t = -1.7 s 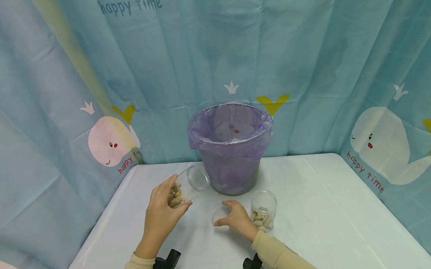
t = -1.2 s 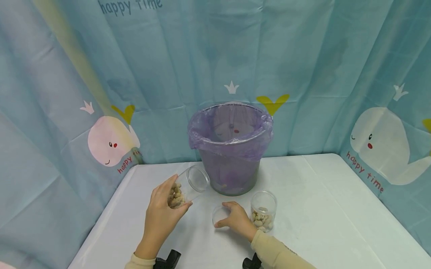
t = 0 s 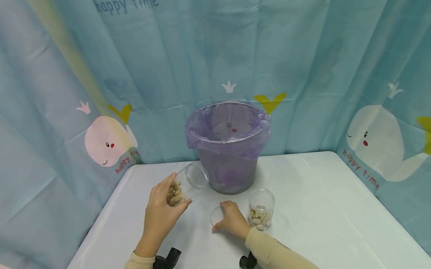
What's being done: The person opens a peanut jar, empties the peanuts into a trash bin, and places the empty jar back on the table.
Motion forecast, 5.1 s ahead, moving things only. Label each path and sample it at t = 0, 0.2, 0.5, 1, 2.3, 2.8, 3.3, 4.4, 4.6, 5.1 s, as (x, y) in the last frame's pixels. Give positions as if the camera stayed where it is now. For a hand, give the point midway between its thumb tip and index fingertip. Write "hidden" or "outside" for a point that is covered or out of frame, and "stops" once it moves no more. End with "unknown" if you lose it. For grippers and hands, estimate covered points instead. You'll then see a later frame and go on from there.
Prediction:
clear plastic peanut jar: (187, 184) (185, 182) (182, 179) (178, 162) (160, 102) (159, 89) (171, 93) (187, 109) stops
left hand: (177, 190) (176, 188) (171, 184) (169, 166) (151, 102) (151, 87) (163, 93) (178, 109) stops
right hand: (212, 219) (212, 217) (207, 210) (214, 180) (249, 109) (258, 95) (260, 100) (258, 113) stops

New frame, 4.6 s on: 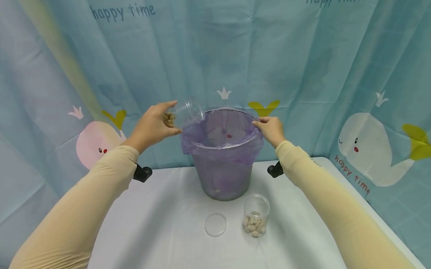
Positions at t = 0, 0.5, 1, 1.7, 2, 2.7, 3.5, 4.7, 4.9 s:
clear plastic peanut jar: (183, 116) (184, 118) (187, 121) (189, 126) (190, 129) (191, 123) (190, 116) (192, 111) (195, 121)
left hand: (174, 116) (175, 119) (178, 120) (179, 122) (180, 128) (178, 120) (178, 116) (181, 113) (183, 118)

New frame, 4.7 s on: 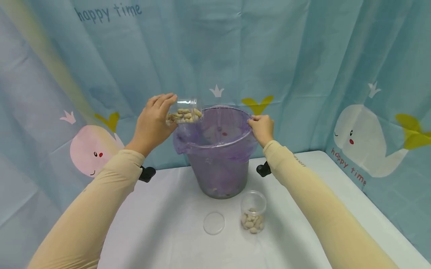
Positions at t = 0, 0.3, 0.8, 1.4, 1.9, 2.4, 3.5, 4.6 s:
clear plastic peanut jar: (183, 111) (187, 121) (187, 120) (185, 121) (184, 117) hidden (183, 119) (183, 123)

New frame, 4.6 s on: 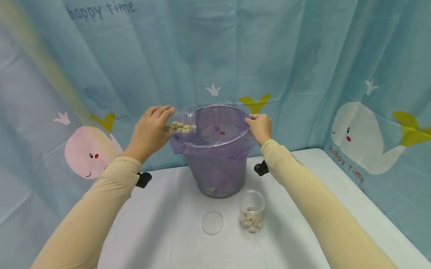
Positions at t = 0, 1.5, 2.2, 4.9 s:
clear plastic peanut jar: (179, 123) (179, 113) (183, 120) (184, 120)

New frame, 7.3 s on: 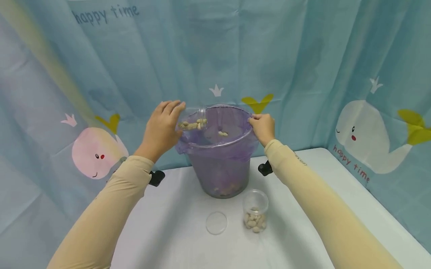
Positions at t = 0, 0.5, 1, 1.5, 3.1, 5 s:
clear plastic peanut jar: (190, 119) (191, 121) (188, 117) (184, 114) (183, 114) (183, 124)

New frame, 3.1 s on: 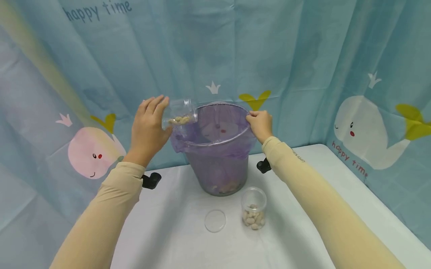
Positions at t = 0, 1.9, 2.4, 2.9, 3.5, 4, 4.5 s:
clear plastic peanut jar: (178, 112) (179, 123) (177, 115) (176, 113) (181, 123) (181, 123) hidden

